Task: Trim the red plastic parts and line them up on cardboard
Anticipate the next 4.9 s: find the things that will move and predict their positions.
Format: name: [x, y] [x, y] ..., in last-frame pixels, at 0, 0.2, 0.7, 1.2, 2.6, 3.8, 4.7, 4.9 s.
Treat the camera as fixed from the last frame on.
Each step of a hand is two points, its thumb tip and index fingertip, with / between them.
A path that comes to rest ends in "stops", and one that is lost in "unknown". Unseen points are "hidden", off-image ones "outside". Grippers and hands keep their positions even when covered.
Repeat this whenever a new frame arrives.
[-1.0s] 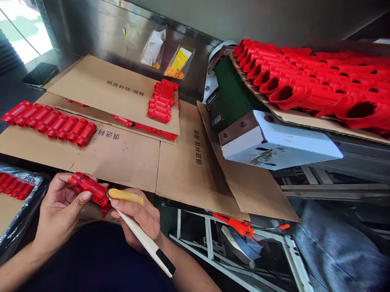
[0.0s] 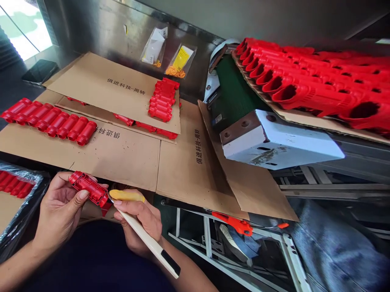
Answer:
white utility knife: [146, 239] [148, 237] [151, 214] [156, 212] [138, 236] [148, 234] [146, 237] [150, 253]
left hand: [90, 188]/[82, 182] [89, 188]/[81, 182] [90, 188]/[82, 178] [89, 187]/[82, 179] [98, 198]/[92, 193] [96, 189]/[94, 181] unknown
right hand: [116, 213]/[112, 207] [116, 211]/[114, 205] [116, 202]/[116, 199] [131, 223]/[129, 216] [109, 206]/[103, 201] [116, 209]/[108, 199] [117, 208]/[110, 203] [110, 228]/[101, 224]

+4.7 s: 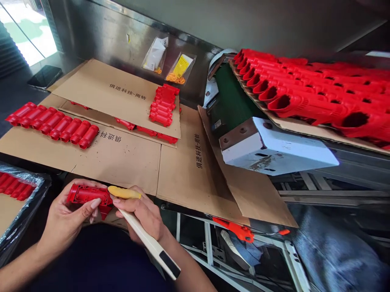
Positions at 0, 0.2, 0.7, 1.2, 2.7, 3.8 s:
white utility knife: [147, 242] [151, 257] [145, 242] [142, 239] [181, 183] [193, 189]
red plastic tube part: [93, 191] [94, 190] [90, 196] [88, 196] [103, 133] hidden
right hand: [119, 211]/[112, 206] [111, 231]/[104, 227] [117, 210]/[113, 198] [117, 208]/[110, 197] [162, 166]/[158, 163] [177, 169]/[167, 170]

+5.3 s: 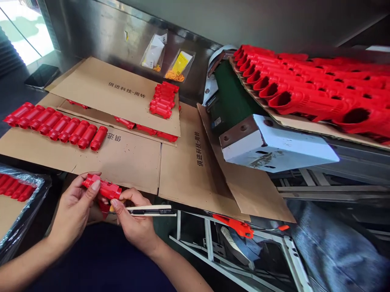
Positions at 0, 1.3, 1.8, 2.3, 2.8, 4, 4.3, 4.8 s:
white utility knife: [148, 211] [144, 213] [142, 214] [144, 215] [142, 214] [153, 208] [145, 220] [145, 237]
red plastic tube part: [102, 189] [99, 194] [99, 194] [98, 196] [97, 198] [103, 195] [100, 192] [89, 184]
left hand: [106, 183]/[99, 175] [109, 194]/[98, 172] [108, 196]/[99, 179] [103, 201]/[101, 185] [103, 202]/[99, 193] [96, 200]/[95, 198] [99, 202]/[93, 184] [91, 182]/[89, 168]
right hand: [112, 200]/[115, 207] [107, 208]/[115, 212] [103, 211]/[113, 214] [105, 210]/[113, 215] [103, 212]/[112, 216] [113, 207]/[120, 210] [109, 207]/[114, 213] [105, 218]/[106, 213]

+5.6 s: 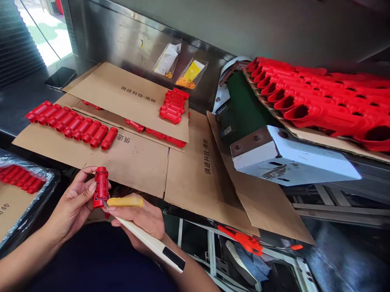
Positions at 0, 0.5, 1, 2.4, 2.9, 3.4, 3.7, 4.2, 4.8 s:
white utility knife: [148, 239] [151, 239] [158, 226] [152, 235] [158, 206] [150, 242] [150, 238] [171, 245] [141, 236]
red plastic tube part: [101, 187] [101, 190] [100, 187] [93, 192] [100, 192] [98, 189] [97, 190] [97, 187] [99, 194]
left hand: [99, 183]/[100, 169] [99, 184]/[101, 171] [97, 184]/[94, 171] [96, 197]/[81, 190] [98, 190]/[92, 177] [97, 190]/[91, 180] [96, 192]/[90, 181] [96, 187]/[92, 179] [106, 199]/[101, 192]
right hand: [113, 220]/[106, 210] [114, 221]/[108, 212] [129, 205]/[126, 196] [120, 208]/[117, 203] [127, 198]/[123, 192] [120, 211]/[115, 203] [120, 211]/[116, 203] [133, 258]/[127, 247] [113, 207]/[108, 198]

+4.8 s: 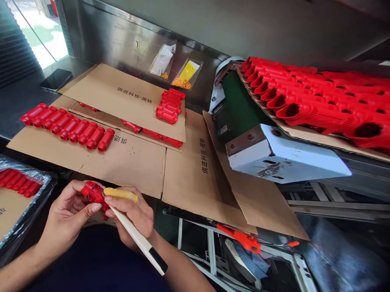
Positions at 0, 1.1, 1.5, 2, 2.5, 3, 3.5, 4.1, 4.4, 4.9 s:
white utility knife: [138, 238] [149, 188] [152, 240] [149, 239] [149, 238] [151, 239] [146, 252] [152, 227] [151, 234] [141, 256]
red plastic tube part: [96, 196] [100, 207] [89, 195] [90, 199] [91, 198] [89, 198] [95, 194] [91, 190] [91, 190] [94, 193]
left hand: [102, 201]/[97, 194] [92, 193]/[107, 184] [97, 195]/[94, 185] [100, 199]/[96, 189] [99, 200]/[94, 189] [95, 199]/[91, 188] [95, 186]/[93, 178] [90, 189]/[86, 168] [90, 190]/[85, 170] [94, 186]/[95, 179]
right hand: [109, 208]/[103, 200] [119, 190]/[118, 194] [121, 208]/[115, 196] [114, 215]/[108, 206] [116, 215]/[109, 207] [117, 216]/[114, 208] [116, 216]/[108, 209] [118, 209]/[113, 202] [117, 213]/[111, 204] [113, 217]/[103, 208]

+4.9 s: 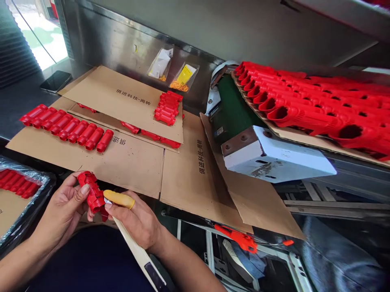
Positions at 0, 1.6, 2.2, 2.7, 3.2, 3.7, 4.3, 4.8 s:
white utility knife: [139, 254] [141, 244] [138, 249] [138, 248] [137, 266] [145, 233] [141, 235] [139, 233]
red plastic tube part: [93, 193] [93, 189] [98, 204] [99, 204] [100, 203] [97, 200] [100, 197] [100, 198]
left hand: [93, 185]/[94, 179] [90, 184]/[96, 168] [106, 190]/[114, 188] [106, 190]/[115, 189] [106, 190]/[113, 188] [103, 184]/[110, 179] [102, 199]/[97, 182] [107, 201]/[100, 184]
right hand: [112, 216]/[102, 207] [106, 222]/[98, 216] [91, 232]/[84, 222] [97, 231]/[88, 224] [96, 227]/[93, 228] [112, 250]/[108, 242] [112, 210]/[107, 199] [112, 209]/[106, 198]

